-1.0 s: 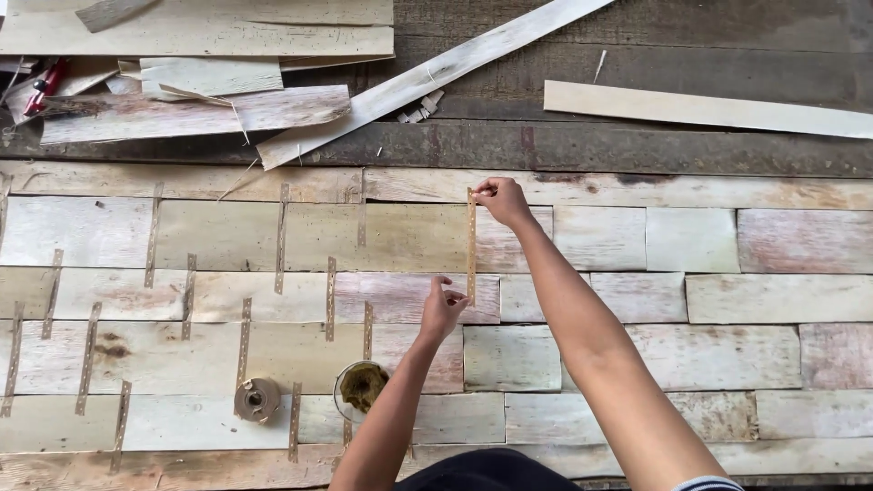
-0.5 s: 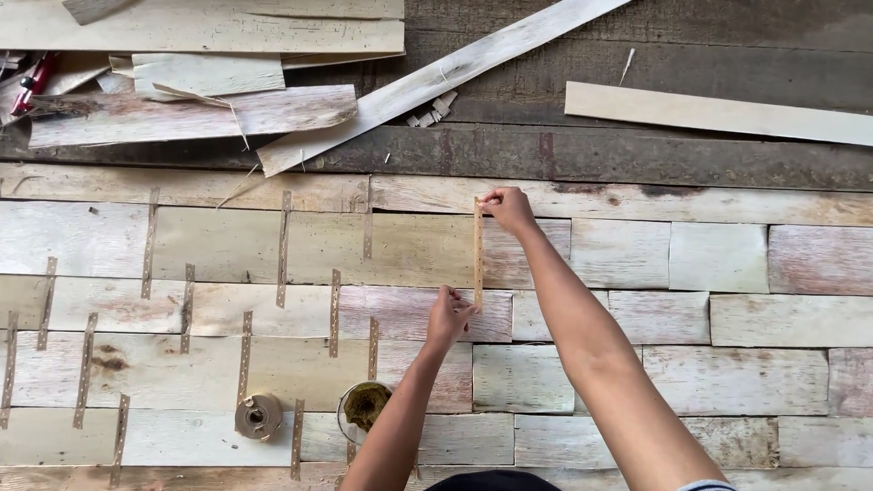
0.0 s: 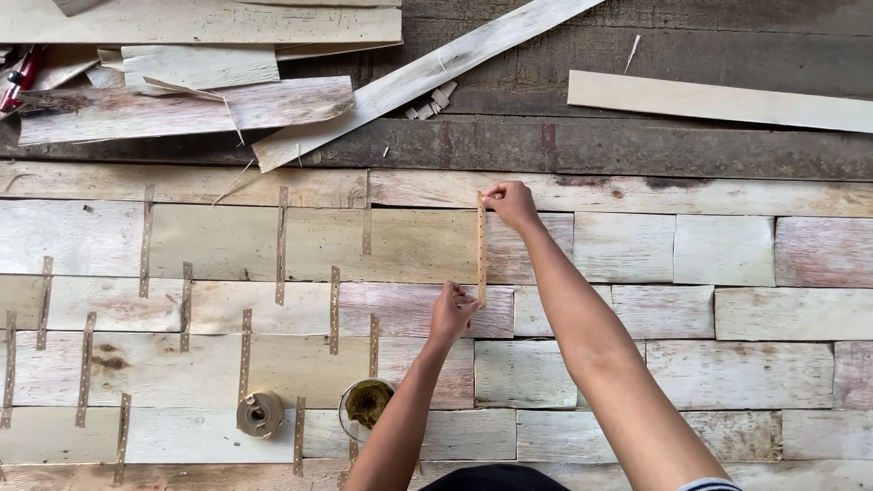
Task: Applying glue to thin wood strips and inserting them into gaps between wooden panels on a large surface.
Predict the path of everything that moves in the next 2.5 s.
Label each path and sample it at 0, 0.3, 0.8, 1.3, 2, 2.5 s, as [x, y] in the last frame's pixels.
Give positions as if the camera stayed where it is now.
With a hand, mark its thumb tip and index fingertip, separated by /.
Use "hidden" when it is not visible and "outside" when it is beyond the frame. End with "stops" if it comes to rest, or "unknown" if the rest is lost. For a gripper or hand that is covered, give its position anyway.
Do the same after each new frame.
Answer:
right hand: [483, 204]/[484, 198] [482, 205]/[483, 198] [483, 200]/[489, 198] [480, 213]/[495, 201] [478, 215]/[504, 205] [476, 246]/[505, 229]

